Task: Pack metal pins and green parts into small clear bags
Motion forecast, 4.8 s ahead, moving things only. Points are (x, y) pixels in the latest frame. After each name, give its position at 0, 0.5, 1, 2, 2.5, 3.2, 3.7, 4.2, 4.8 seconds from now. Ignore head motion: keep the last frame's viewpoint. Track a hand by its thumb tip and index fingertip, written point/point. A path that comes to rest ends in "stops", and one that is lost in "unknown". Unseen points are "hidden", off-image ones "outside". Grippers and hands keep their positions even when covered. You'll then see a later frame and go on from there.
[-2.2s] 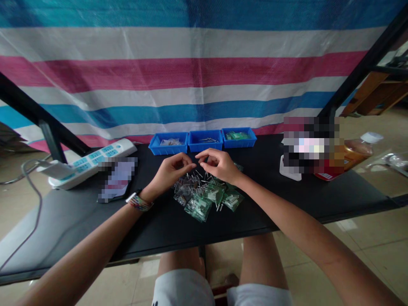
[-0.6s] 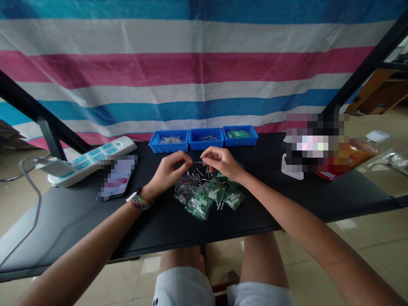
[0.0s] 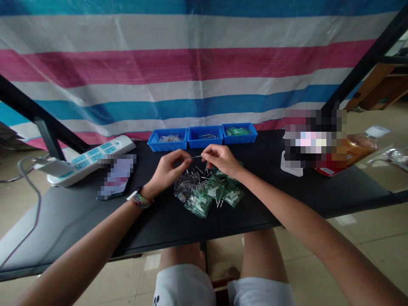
thin metal pin: (197, 156) (197, 158) (212, 136) hidden hidden hidden hidden hidden hidden
thin metal pin: hidden hidden hidden (198, 164) (196, 155) (196, 156) (199, 145) hidden hidden
left hand: (193, 160)/(190, 163) (192, 159)/(191, 165) (195, 167)/(200, 165) (194, 164)/(193, 165) (191, 155)/(190, 164) (192, 157)/(189, 159) (191, 155)/(191, 160) (193, 160)/(193, 163) (194, 164)/(196, 165)
right hand: (198, 155)/(203, 157) (200, 159)/(204, 157) (216, 140)/(213, 136) (202, 166)/(199, 166) (202, 156)/(203, 157) (198, 155)/(203, 156) (205, 145)/(207, 145) (210, 158)/(207, 157) (204, 165)/(202, 166)

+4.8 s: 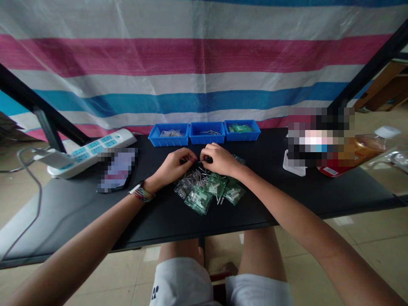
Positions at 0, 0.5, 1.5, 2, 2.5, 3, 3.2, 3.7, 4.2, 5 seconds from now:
thin metal pin: hidden (199, 154) (196, 153) (197, 153) (207, 131) hidden hidden hidden hidden hidden
left hand: (195, 161)/(197, 161) (197, 159)/(196, 160) (192, 154)/(190, 155) (193, 153)/(190, 159) (194, 156)/(193, 160) (195, 160)/(195, 163) (194, 159)/(194, 163) (195, 158)/(194, 163) (196, 159)/(197, 160) (193, 155)/(191, 160)
right hand: (205, 161)/(203, 163) (200, 153)/(201, 153) (199, 150)/(202, 155) (200, 153)/(204, 151) (214, 135)/(213, 134) (210, 163)/(201, 166) (207, 168)/(204, 171) (208, 169)/(206, 170) (204, 158)/(204, 155) (201, 151)/(205, 152)

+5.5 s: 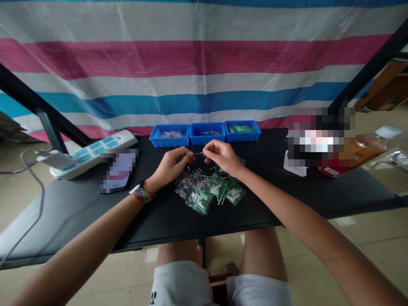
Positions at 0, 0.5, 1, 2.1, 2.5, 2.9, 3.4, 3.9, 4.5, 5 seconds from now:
right hand: (201, 152)/(205, 153) (206, 148)/(210, 147) (213, 151)/(210, 151) (204, 155)/(208, 154) (203, 155)/(207, 154) (202, 156)/(207, 155) (201, 153)/(206, 157) (203, 153)/(208, 152) (214, 151)/(215, 153) (212, 171)/(215, 171)

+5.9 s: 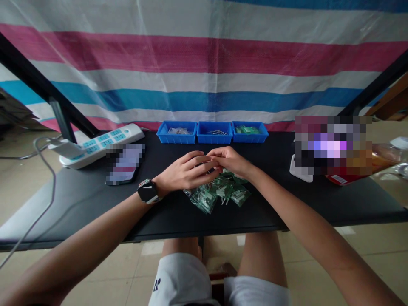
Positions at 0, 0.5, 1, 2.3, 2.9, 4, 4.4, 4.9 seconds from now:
thin metal pin: (211, 160) (210, 157) (209, 154) (207, 154) stops
left hand: (206, 173)/(221, 177) (203, 167)/(211, 167) (201, 162)/(207, 162) (199, 157)/(202, 158) (199, 156)/(199, 157) stops
right hand: (204, 159)/(205, 163) (204, 162)/(205, 154) (209, 152)/(214, 149) (209, 149)/(213, 156) (208, 153)/(213, 153) stops

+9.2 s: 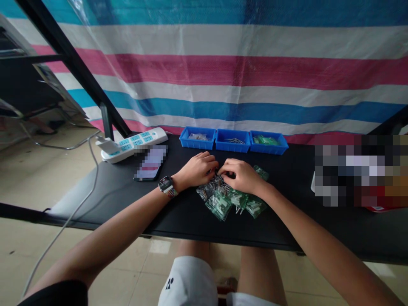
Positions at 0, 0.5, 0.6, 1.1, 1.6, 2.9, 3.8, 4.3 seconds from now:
thin metal pin: hidden hidden hidden (225, 172) (226, 161) (223, 159) (237, 139) hidden
left hand: (214, 170)/(216, 171) (215, 170)/(216, 172) (215, 170)/(217, 171) (214, 170)/(217, 172) (220, 168)/(222, 162) (216, 161)/(218, 162) (213, 162)/(216, 165) (211, 168)/(214, 169)
right hand: (224, 174)/(219, 177) (229, 173)/(220, 175) (230, 171)/(221, 174) (229, 169)/(225, 172) (232, 161)/(230, 165) (226, 159)/(229, 163) (241, 145)/(241, 142) (242, 152)/(237, 152)

